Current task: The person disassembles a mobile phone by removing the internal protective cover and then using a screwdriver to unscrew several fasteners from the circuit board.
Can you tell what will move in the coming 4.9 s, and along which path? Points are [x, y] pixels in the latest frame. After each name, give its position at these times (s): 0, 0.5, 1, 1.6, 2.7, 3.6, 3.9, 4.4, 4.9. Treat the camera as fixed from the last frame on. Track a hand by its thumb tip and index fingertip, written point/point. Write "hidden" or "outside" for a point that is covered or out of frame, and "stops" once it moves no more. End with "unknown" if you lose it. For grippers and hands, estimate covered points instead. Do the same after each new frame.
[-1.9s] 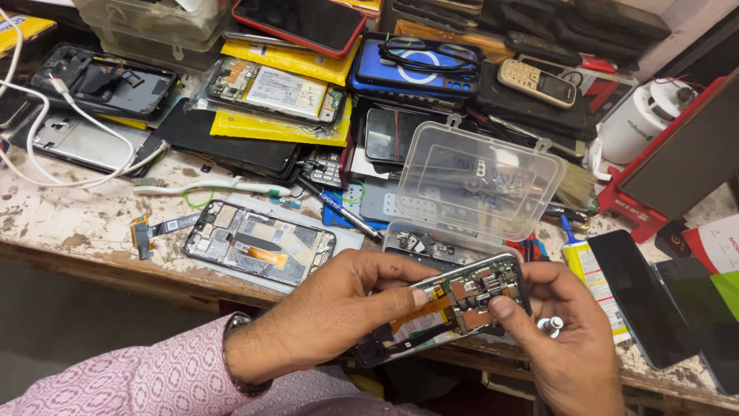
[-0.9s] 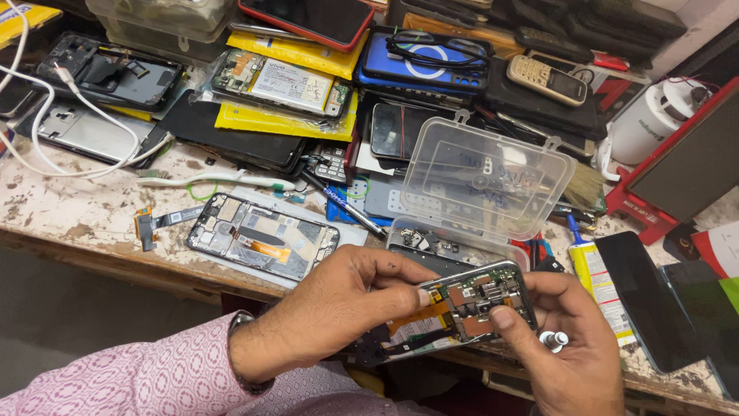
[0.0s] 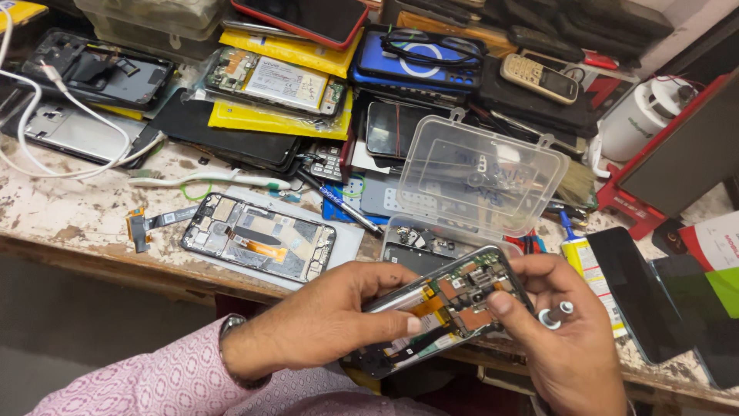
opened smartphone with exposed circuit board: [441, 312] [392, 272] [374, 280] [395, 289] [397, 305] [387, 309] [390, 311] [389, 313] [383, 312]
black internal protective cover: [539, 265] [539, 265] [539, 265] [600, 272] [560, 278] [416, 323] [426, 326] [438, 336] [432, 337]
small precision screwdriver: [555, 315] [629, 338] [643, 341] [656, 343] [633, 342] [504, 326] [512, 318] [525, 317] [513, 311]
left hand: [421, 329]/[436, 305] [367, 285]/[361, 223] [360, 285]/[368, 244] [380, 298]/[388, 250] [385, 292]/[396, 267] [363, 275]/[393, 270] [365, 280]/[395, 272] [357, 287]/[388, 270] [348, 280]/[382, 263]
right hand: [498, 296]/[504, 267] [579, 299]/[590, 270] [569, 348]/[585, 315] [637, 307]/[655, 316] [621, 302]/[623, 306] [467, 319]/[472, 263] [474, 314]/[475, 262] [490, 320]/[488, 268] [482, 319]/[476, 259]

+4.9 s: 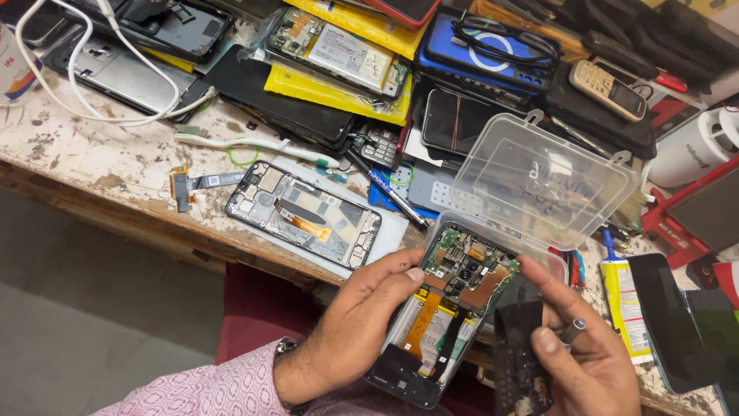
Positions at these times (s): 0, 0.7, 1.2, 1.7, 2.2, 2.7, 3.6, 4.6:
opened smartphone with exposed circuit board: [445, 314] [445, 323] [438, 322] [450, 330] [438, 330] [446, 328] [453, 330] [453, 334]
black internal protective cover: [522, 361] [492, 355] [487, 347] [592, 298] [603, 316] [567, 300] [533, 316] [504, 319]
small precision screwdriver: [570, 333] [554, 355] [543, 351] [678, 350] [699, 351] [645, 390] [592, 408] [555, 405]
left hand: [413, 275]/[447, 262] [425, 278]/[448, 282] [421, 275]/[435, 283] [429, 292]/[429, 290] [427, 279]/[442, 283] [432, 282]/[450, 283] [433, 285]/[454, 273] [435, 291]/[450, 277]
right hand: [537, 336]/[534, 272] [514, 343]/[532, 287] [517, 343]/[527, 303] [634, 309]/[637, 294] [621, 329]/[642, 331] [596, 352]/[617, 324] [539, 355]/[572, 342] [508, 352]/[537, 339]

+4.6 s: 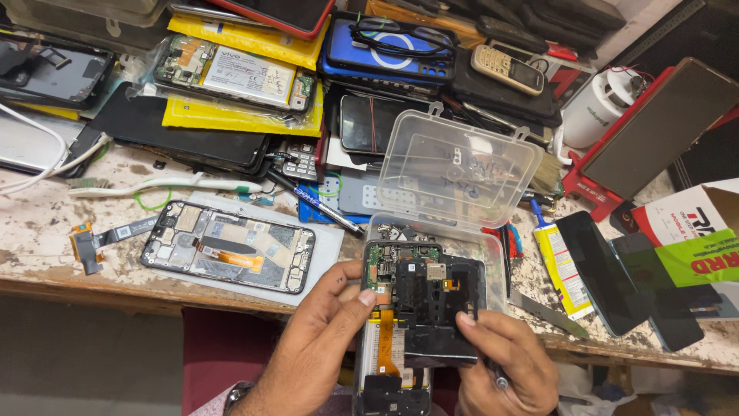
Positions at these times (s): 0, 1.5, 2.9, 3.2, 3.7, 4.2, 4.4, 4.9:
opened smartphone with exposed circuit board: [394, 333] [390, 324] [344, 307] [344, 306] [338, 302] [346, 305] [350, 306] [346, 313]
black internal protective cover: [439, 305] [459, 304] [627, 256] [619, 254] [631, 257] [581, 249] [575, 242] [570, 248]
small precision screwdriver: [498, 376] [509, 398] [665, 322] [658, 318] [636, 323] hidden hidden hidden
left hand: [367, 296]/[383, 276] [356, 289]/[365, 248] [308, 276]/[314, 238] [307, 278]/[311, 241] [297, 282]/[299, 240] [308, 285]/[311, 241] [314, 284]/[317, 240] [336, 276]/[331, 254]
right hand: [451, 336]/[470, 317] [489, 332]/[493, 335] [620, 293]/[648, 294] [616, 292]/[642, 288] [634, 292]/[640, 319] [624, 297]/[615, 314] [602, 277]/[604, 280] [612, 297]/[600, 267]

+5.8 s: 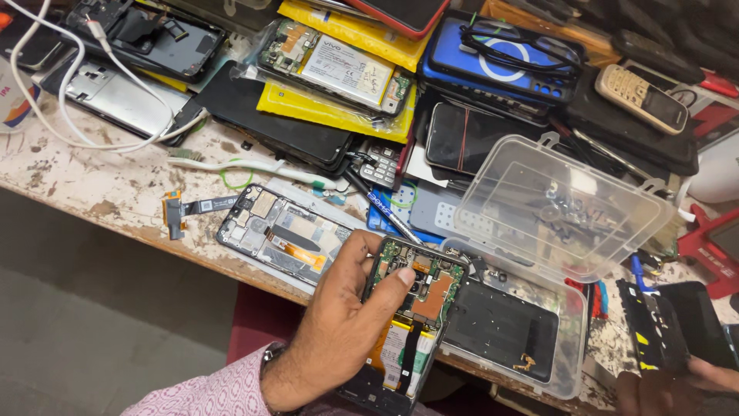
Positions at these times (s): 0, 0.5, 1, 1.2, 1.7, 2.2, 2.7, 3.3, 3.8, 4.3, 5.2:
opened smartphone with exposed circuit board: [406, 326] [404, 325] [413, 331] [407, 330] [399, 332] [410, 331] [438, 343] [433, 342] [436, 345] stops
black internal protective cover: [654, 333] [645, 330] [634, 332] [631, 334] [631, 336] [593, 343] [509, 352] [505, 344] [521, 332] [549, 349] [537, 361]
left hand: [405, 273]/[401, 265] [403, 278]/[401, 251] [407, 282]/[406, 256] [402, 281]/[401, 254] [397, 277]/[394, 250] [406, 281]/[402, 248] [427, 321]/[420, 233] [422, 319]/[416, 234] [424, 320]/[422, 235] [424, 325]/[424, 238] [426, 327]/[422, 240]
right hand: [671, 350]/[625, 349] [661, 353]/[622, 351] [673, 358]/[628, 345] [676, 367]/[632, 354] [657, 363]/[623, 355] [639, 399]/[632, 373] [528, 398]/[548, 382] [528, 394]/[536, 376] [548, 375]/[572, 357] [571, 379]/[598, 360] [573, 388]/[589, 385]

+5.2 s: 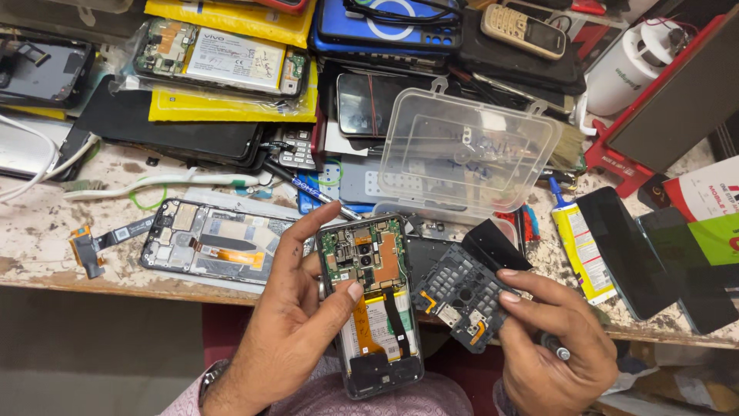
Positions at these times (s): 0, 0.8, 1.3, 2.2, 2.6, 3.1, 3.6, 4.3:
opened smartphone with exposed circuit board: [372, 306] [371, 307] [370, 306] [361, 304] [362, 302] [344, 302] [318, 303] [299, 307]
black internal protective cover: [468, 291] [468, 293] [470, 291] [531, 290] [662, 263] [588, 254] [606, 254] [655, 276]
small precision screwdriver: [555, 347] [554, 350] [553, 349] [626, 351] [723, 351] [659, 323] [668, 328] [713, 362]
left hand: [354, 290]/[334, 208] [356, 292]/[335, 209] [355, 292]/[334, 209] [346, 292]/[321, 209] [344, 288]/[319, 203] [322, 288]/[294, 202] [286, 281]/[287, 231] [277, 297]/[271, 235]
right hand: [503, 306]/[512, 298] [504, 306]/[512, 297] [504, 305]/[511, 300] [581, 303]/[584, 299] [659, 288]/[700, 295] [598, 287]/[660, 246] [614, 290]/[657, 256] [662, 323]/[673, 308]

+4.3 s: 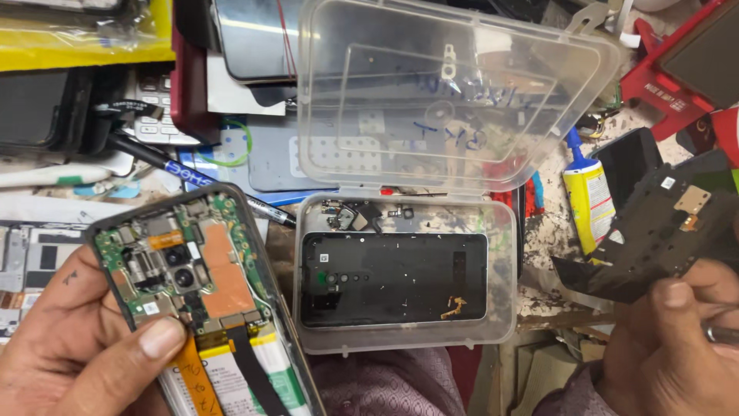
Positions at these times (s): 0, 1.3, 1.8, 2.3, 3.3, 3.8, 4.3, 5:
opened smartphone with exposed circuit board: [210, 333] [325, 353] [331, 351] [330, 349] [323, 342] [319, 339] [324, 341] [318, 347]
black internal protective cover: [658, 231] [337, 298] [331, 300] [328, 299] [319, 290] [319, 285] [319, 290] [342, 277]
small precision screwdriver: [721, 334] [471, 345] [449, 350] [441, 342] [433, 358] [447, 356] [426, 409] [446, 367]
left hand: [171, 331]/[155, 241] [263, 335]/[296, 254] [274, 322]/[302, 253] [271, 318]/[297, 251] [261, 306]/[291, 248] [260, 305]/[289, 247] [259, 305]/[289, 249] [265, 306]/[296, 248]
right hand: [664, 289]/[675, 268] [401, 324]/[406, 258] [378, 329]/[380, 253] [378, 318]/[371, 253] [366, 358]/[359, 318] [378, 342]/[370, 313] [370, 346]/[359, 325] [395, 320]/[387, 316]

